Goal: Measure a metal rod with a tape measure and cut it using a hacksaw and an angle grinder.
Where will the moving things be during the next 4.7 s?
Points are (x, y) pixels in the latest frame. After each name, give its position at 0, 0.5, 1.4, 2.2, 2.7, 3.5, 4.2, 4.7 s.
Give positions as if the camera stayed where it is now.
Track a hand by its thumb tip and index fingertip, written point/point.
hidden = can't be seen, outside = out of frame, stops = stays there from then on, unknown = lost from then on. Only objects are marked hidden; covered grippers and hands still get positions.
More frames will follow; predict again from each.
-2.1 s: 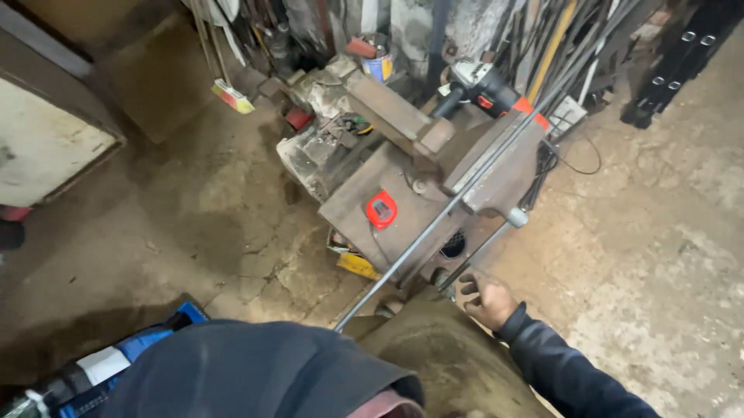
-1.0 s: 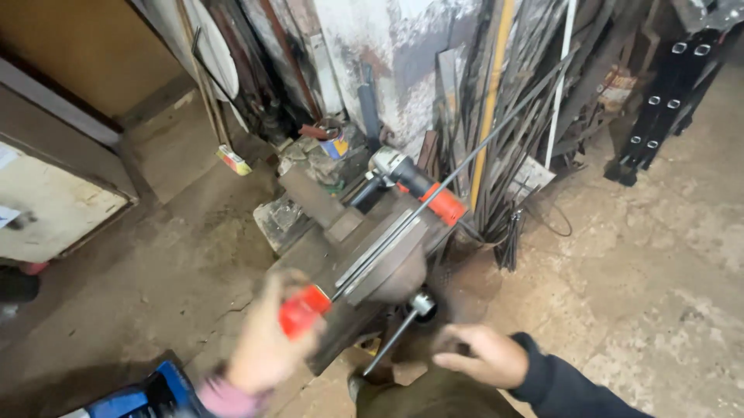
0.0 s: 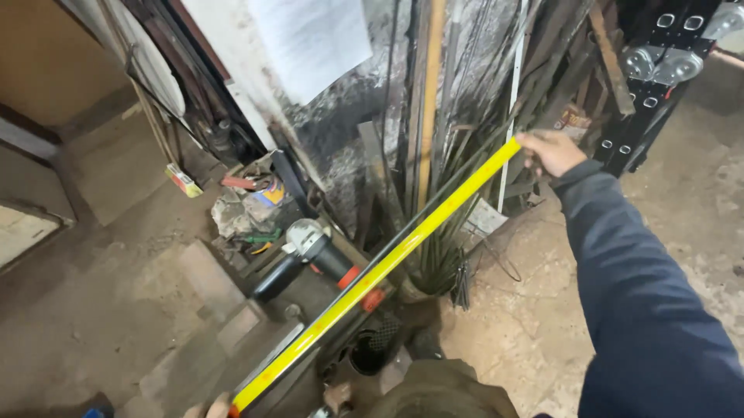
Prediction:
red tape measure: (234, 410) (260, 383) (253, 406) (249, 388) outside outside outside outside
hacksaw with yellow handle: hidden hidden (365, 234) (517, 317) (448, 318) (374, 340) (372, 341) (375, 346)
left hand: (235, 401)/(234, 386) (266, 411)/(252, 359) outside/(253, 387) (257, 413)/(254, 388) outside outside outside outside
right hand: (519, 141)/(519, 153) (512, 119)/(506, 131) (372, 265)/(369, 257) (543, 274)/(524, 295) (476, 348)/(466, 366) (409, 374)/(407, 390) (406, 377)/(404, 390) (402, 378)/(402, 391)

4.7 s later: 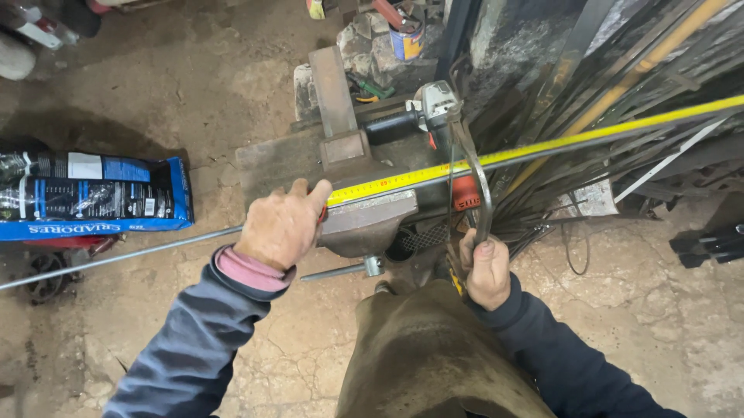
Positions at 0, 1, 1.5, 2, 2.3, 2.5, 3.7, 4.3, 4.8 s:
red tape measure: (322, 212) (304, 132) (301, 172) (307, 174) stops
hacksaw with yellow handle: (471, 207) (467, 196) (463, 202) (473, 197) (481, 224) (487, 227) (497, 191) (505, 197) (567, 215)
left hand: (317, 208)/(317, 193) (309, 148)/(307, 104) (307, 172)/(292, 136) (433, 305)/(413, 286) (500, 358)/(476, 319) (517, 355)/(492, 329) (538, 309)/(522, 318) (538, 324)/(520, 323) (500, 355)/(482, 338)
right hand: (486, 245)/(467, 259) (476, 246)/(461, 259) (477, 240)/(460, 258) (491, 215)/(479, 241) (499, 195)/(492, 232) (503, 174)/(496, 215) (466, 170)/(474, 169) (510, 124)/(482, 148) (566, 240)/(561, 249)

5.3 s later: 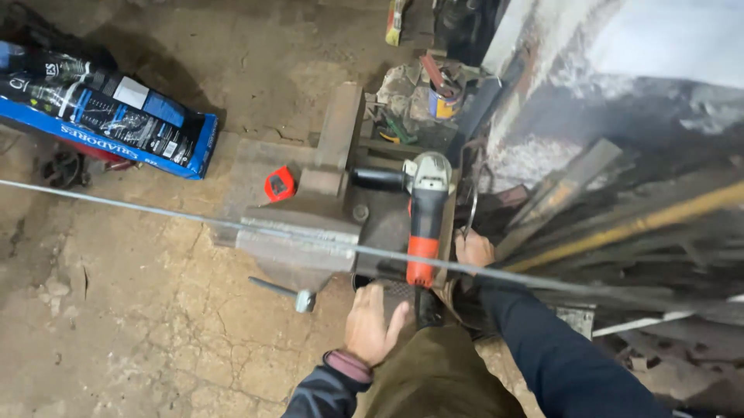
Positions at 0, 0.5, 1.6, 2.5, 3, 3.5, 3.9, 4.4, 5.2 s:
orange and black angle grinder: (427, 217) (423, 211) (373, 386) (371, 340) (370, 336) (368, 328) (387, 333) stops
left hand: (405, 306)/(387, 288) (442, 227)/(403, 208) outside/(386, 394) (394, 372)/(373, 336) (387, 368)/(370, 328) (363, 372)/(353, 376) (406, 359)/(371, 333) (407, 359)/(378, 329) (407, 359)/(376, 328)
right hand: (457, 233)/(459, 235) (448, 246)/(455, 236) outside outside outside/(353, 417) outside/(351, 410) (470, 309)/(489, 288) (481, 298)/(506, 291) (481, 298)/(505, 292)

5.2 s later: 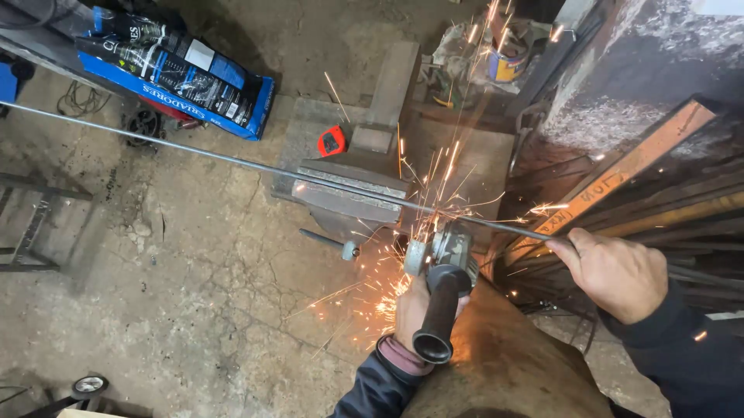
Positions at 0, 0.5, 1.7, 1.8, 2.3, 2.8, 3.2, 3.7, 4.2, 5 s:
orange and black angle grinder: (445, 274) (444, 275) (448, 271) (448, 271) (449, 269) (450, 268) (448, 267) (449, 268) (443, 280) (431, 334)
short metal rod piece: hidden hidden hidden hidden hidden hidden hidden hidden (585, 240) (605, 295)
left hand: (467, 300)/(435, 271) (467, 297)/(438, 267) (467, 297)/(435, 267) (467, 296)/(434, 265) (469, 293)/(439, 257) (469, 292)/(442, 266) (469, 290)/(442, 264) (470, 292)/(442, 266) (458, 303)/(445, 278) (439, 369)/(432, 344)
right hand: (551, 245)/(579, 241) (552, 244)/(579, 242) (554, 244)/(579, 242) (553, 244)/(580, 243) (554, 245)/(579, 243) (555, 242)/(583, 242) (554, 241)/(581, 242) (555, 238)/(579, 237) (565, 242)/(587, 239) (572, 299)/(599, 288)

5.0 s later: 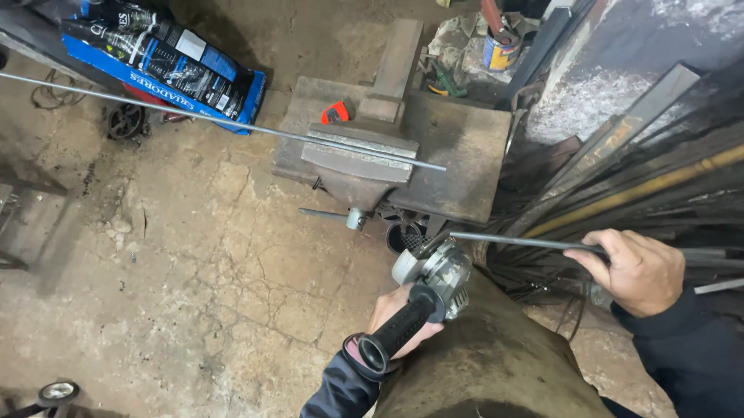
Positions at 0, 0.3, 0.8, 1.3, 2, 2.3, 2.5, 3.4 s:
orange and black angle grinder: (432, 293) (419, 326) (419, 343) (456, 295) (506, 147) (507, 147) (520, 151) (459, 163)
short metal rod piece: (599, 248) (591, 285) (575, 295) (603, 276) (664, 358) (642, 394) (588, 361) hidden
left hand: (440, 328)/(433, 305) (430, 350)/(423, 327) (427, 358)/(423, 339) (456, 318)/(451, 282) (499, 154)/(498, 152) (499, 154)/(481, 145) (495, 185)/(470, 151) (479, 182)/(460, 159)
right hand: (568, 255)/(593, 243) (561, 284)/(586, 276) (567, 290)/(575, 294) (610, 275)/(603, 285) (642, 357)/(637, 360) (619, 372)/(626, 373) (576, 352)/(581, 349) (480, 350)/(494, 351)

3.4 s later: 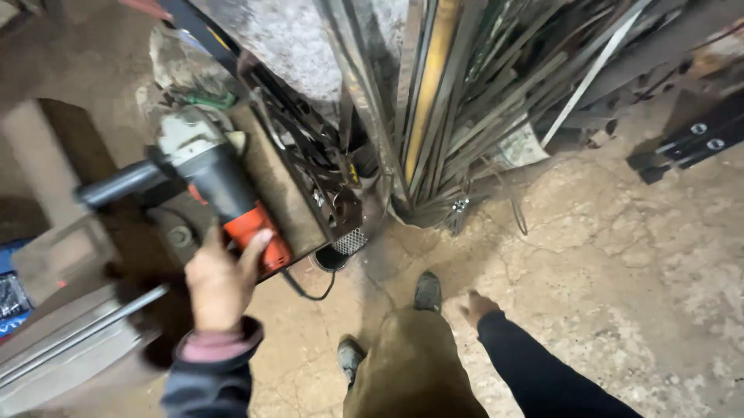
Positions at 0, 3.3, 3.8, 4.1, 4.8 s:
long metal rod: (76, 337) (183, 347) (174, 360) (199, 346) (193, 348)
left hand: (268, 233)/(230, 221) outside outside (33, 417)/outside outside
right hand: (459, 305)/(472, 294) outside/(182, 369) (86, 415)/(153, 376) (100, 404)/(162, 370) (120, 392)/(174, 351)

